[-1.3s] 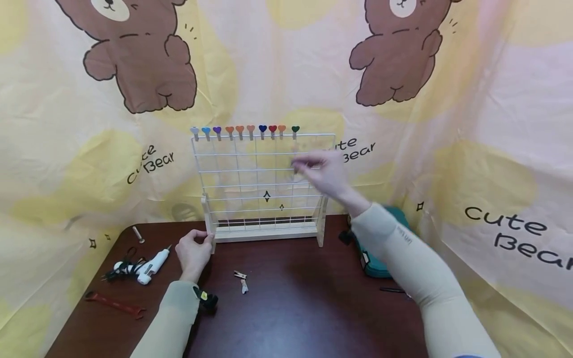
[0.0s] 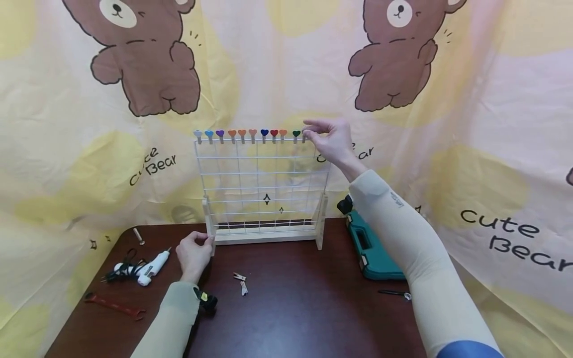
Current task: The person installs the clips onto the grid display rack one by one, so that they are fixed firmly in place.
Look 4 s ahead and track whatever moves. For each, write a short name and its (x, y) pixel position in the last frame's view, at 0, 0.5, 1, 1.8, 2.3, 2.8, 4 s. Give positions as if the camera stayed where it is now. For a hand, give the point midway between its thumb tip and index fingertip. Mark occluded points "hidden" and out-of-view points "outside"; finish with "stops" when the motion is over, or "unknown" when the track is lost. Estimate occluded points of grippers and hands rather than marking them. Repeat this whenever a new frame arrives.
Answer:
orange heart clip: (239, 276) (239, 276) (238, 274) (275, 227) (319, 133) (315, 135) (315, 134)
right hand: (308, 126) (273, 197) (240, 272) (275, 228) (321, 133) (319, 128) (252, 289)

